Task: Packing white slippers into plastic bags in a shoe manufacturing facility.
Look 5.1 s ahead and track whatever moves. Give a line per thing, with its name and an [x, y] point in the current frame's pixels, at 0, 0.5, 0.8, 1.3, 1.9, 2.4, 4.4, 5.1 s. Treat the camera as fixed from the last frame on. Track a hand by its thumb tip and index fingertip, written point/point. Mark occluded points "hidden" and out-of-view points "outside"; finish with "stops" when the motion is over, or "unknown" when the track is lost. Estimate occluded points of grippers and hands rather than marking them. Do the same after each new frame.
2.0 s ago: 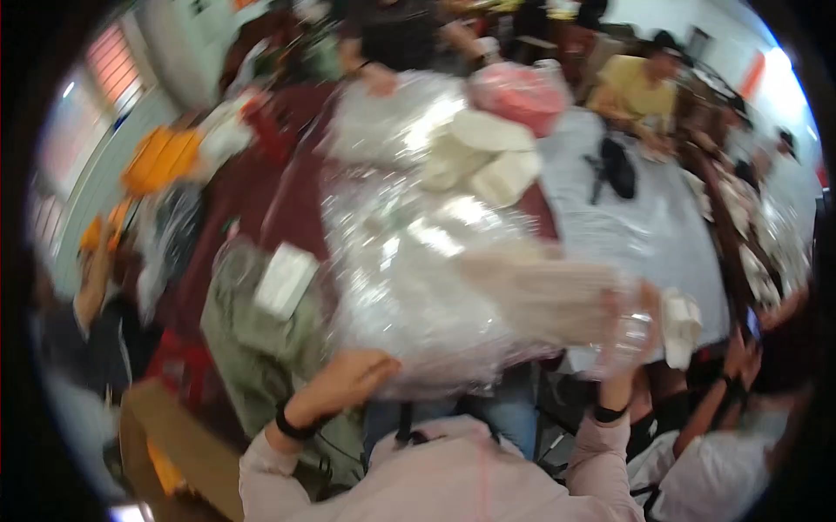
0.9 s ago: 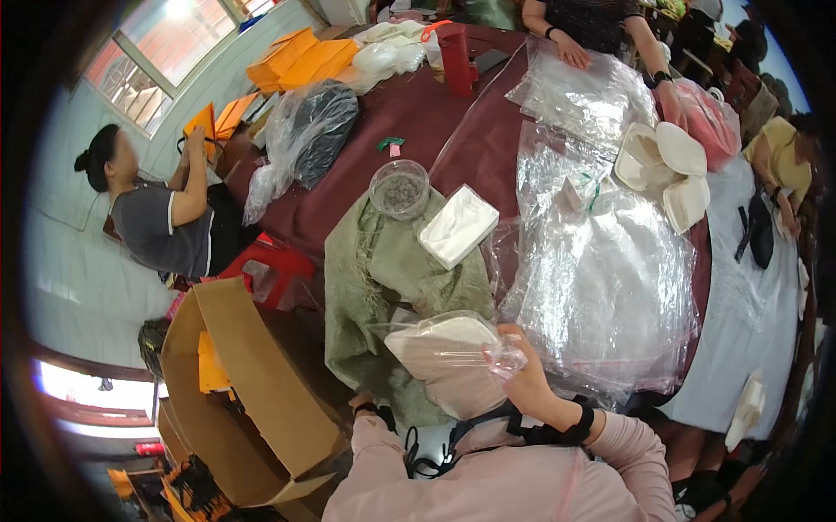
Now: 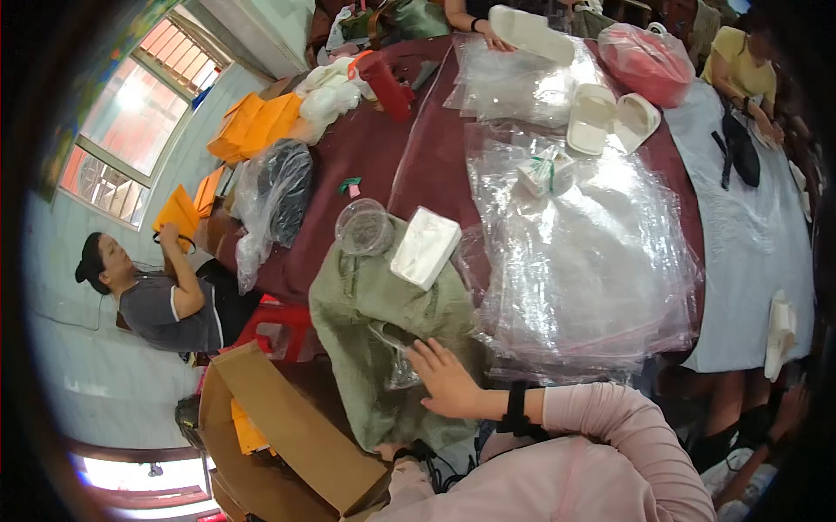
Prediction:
pair of white slippers: [780, 334] [780, 334] [780, 334] [780, 334] [780, 334] [780, 334] [704, 321] [651, 375]
green woven sack: [392, 342] [389, 337] [396, 335] [407, 322] stops
left hand: [401, 457]/[390, 459] [390, 415]/[380, 416] [338, 368]/[321, 360] [572, 299]/[580, 263] [577, 302]/[578, 269] [575, 305]/[576, 273] [561, 330]/[575, 309] [577, 304]/[579, 300]
right hand: [423, 391]/[416, 349] [569, 299]/[569, 269] [599, 319]/[598, 293] [658, 197]/[655, 187] [621, 139]/[618, 140] [614, 143]/[618, 147] [704, 317]/[701, 298] [652, 371]/[641, 350]

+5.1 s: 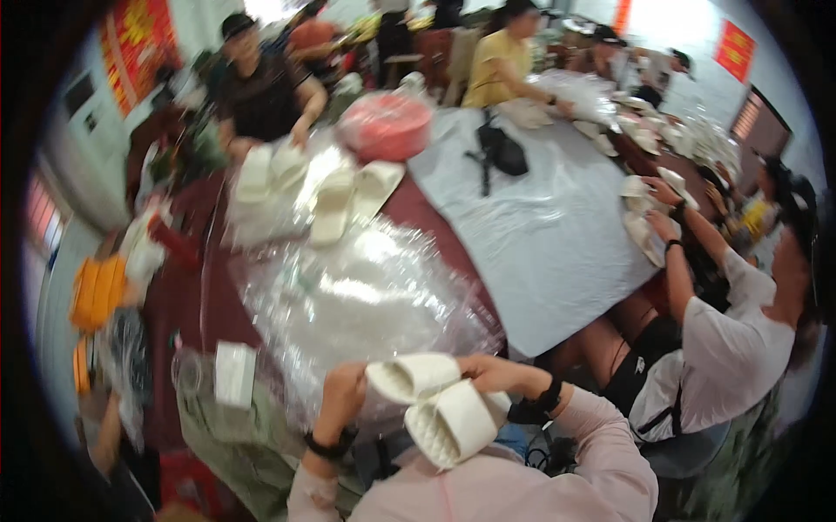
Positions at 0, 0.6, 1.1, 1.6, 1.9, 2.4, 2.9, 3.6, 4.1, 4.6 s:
pair of white slippers: [438, 402] [435, 404] [424, 408] [427, 406] [425, 402] [424, 403] [409, 406] [416, 357] [391, 334] [367, 329]
clear plastic bag: [359, 311] [359, 327] [359, 323] [363, 328] [363, 323] [365, 321] [363, 316] [364, 312] [360, 316] [347, 312]
left hand: [364, 373]/[367, 369] [365, 371]/[366, 366] [359, 363]/[360, 359] [365, 375]/[362, 372] [335, 355]/[342, 361] [368, 383]/[366, 370] [353, 370]/[353, 363] [356, 363]/[357, 350] [357, 363]/[356, 350] [352, 357]/[319, 336]
right hand: [453, 395]/[432, 384] [459, 396]/[434, 380] [448, 400]/[425, 388] [439, 397]/[413, 383] [434, 393]/[413, 381] [429, 391]/[405, 378] [407, 389]/[387, 380] [421, 376]/[423, 369] [403, 349]/[411, 345] [387, 345]/[395, 342]

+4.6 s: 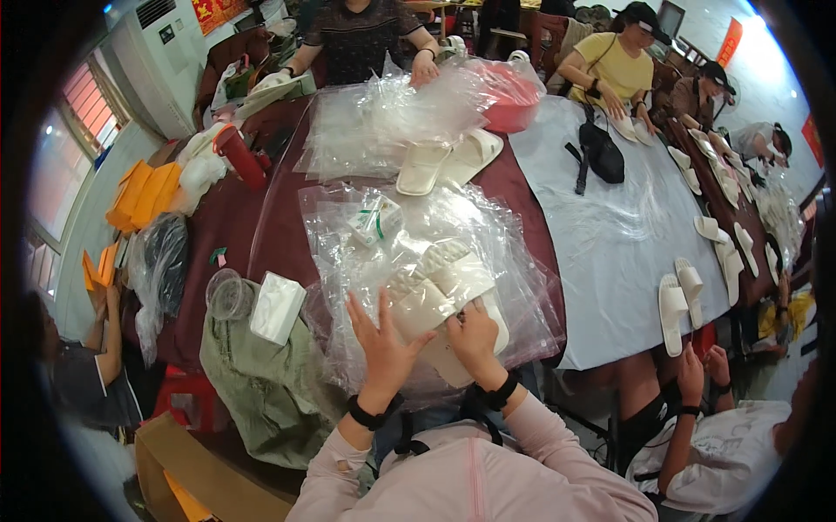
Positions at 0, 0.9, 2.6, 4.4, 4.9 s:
pair of white slippers: [444, 298] [434, 294] [265, 374] hidden hidden
clear plastic bag: [421, 271] [435, 284] [240, 379] hidden hidden
green woven sack: [268, 385] [268, 385] [268, 385] [259, 355] [265, 366]
left hand: [414, 320]/[387, 290] [406, 338]/[397, 321] [169, 362]/[158, 350] [244, 367]/[252, 373] [275, 370]/[280, 379]
right hand: [449, 316]/[458, 315] [433, 298]/[440, 283] [441, 334]/[435, 306] [437, 338]/[432, 311] [433, 339]/[427, 312]

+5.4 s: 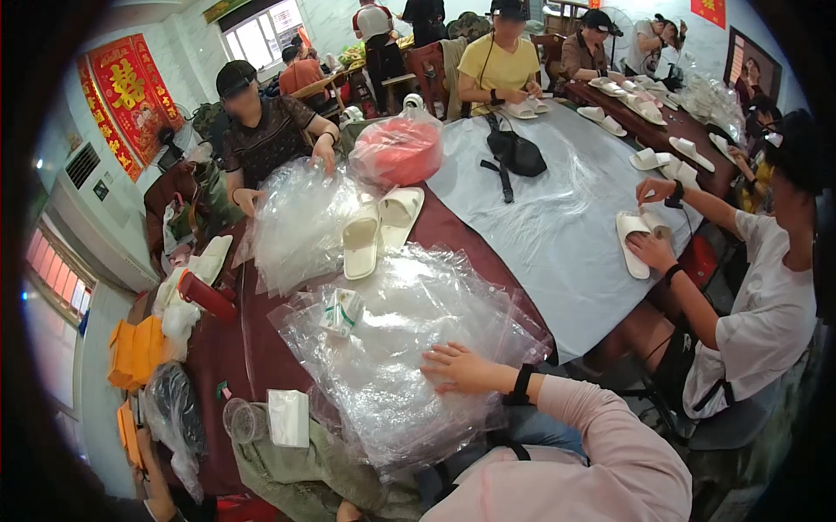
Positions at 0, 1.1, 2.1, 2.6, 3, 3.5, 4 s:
pair of white slippers: [525, 108] [525, 108] [525, 108] [525, 108] [415, 211] [431, 212] [445, 160]
small white packet with green ribbon: [342, 312] [342, 312] [336, 322] stops
left hand: [361, 413]/[364, 427] [398, 403]/[373, 380] [403, 405]/[385, 382] stops
right hand: [438, 390]/[422, 368] [454, 387]/[440, 362] [347, 335]/[341, 296] [338, 345]/[332, 308] [447, 227]/[462, 207] [464, 228]/[472, 221] [504, 164]/[507, 155]

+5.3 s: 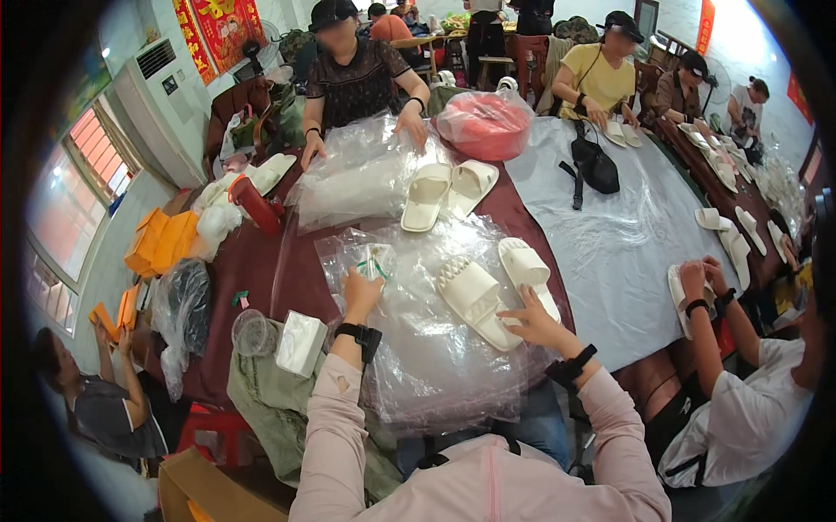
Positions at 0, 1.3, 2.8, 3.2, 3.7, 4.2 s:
pair of white slippers: [499, 292] [530, 265] [495, 296] [513, 285] [512, 389] [539, 360]
clear plastic bag: [438, 333] [438, 333] [438, 333] [438, 333] [455, 305] [451, 309]
left hand: [380, 280]/[354, 266] [458, 395]/[466, 366] [378, 271]/[370, 252] [445, 380]/[452, 356] [446, 360]/[457, 341] [457, 345]/[472, 324]
right hand: [510, 329]/[499, 312] [532, 276]/[534, 270] [462, 312]/[465, 299] [488, 317]/[483, 301] [525, 412]/[502, 397] [522, 394]/[525, 386]

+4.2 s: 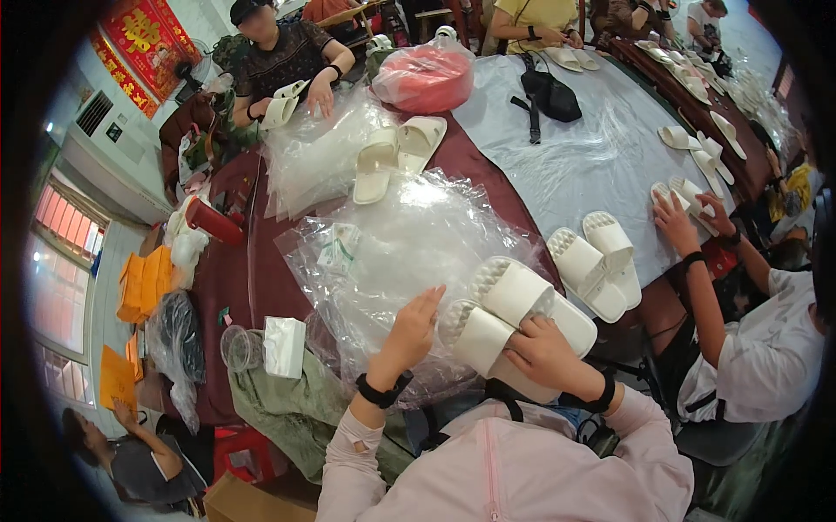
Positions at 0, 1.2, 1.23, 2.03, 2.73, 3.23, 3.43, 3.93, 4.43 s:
pair of white slippers: [509, 324] [453, 277] [451, 277] [449, 263] [439, 285] [463, 279] [441, 280] [315, 454] hidden
clear plastic bag: [411, 281] [445, 279] [444, 278] [436, 280] [416, 326] [447, 316] [440, 302] [306, 467] hidden
green woven sack: [285, 411] [285, 411] [285, 411] [285, 411] [285, 411] [285, 411] [308, 428] [308, 406] [310, 422]
left hand: [433, 314]/[443, 290] [420, 354]/[402, 323] [422, 354]/[406, 324] [435, 354]/[431, 328] [452, 330]/[454, 298] [391, 392]/[382, 376] [331, 422]/[315, 421] [395, 432]/[378, 429] [398, 429]/[390, 422]
right hand: [510, 355]/[512, 345] [432, 292]/[441, 280] [432, 290]/[440, 276] [441, 317]/[444, 281] [497, 366]/[486, 335] [514, 261]/[510, 243] [512, 249]/[507, 238] [334, 443]/[331, 430] [365, 416]/[347, 395]

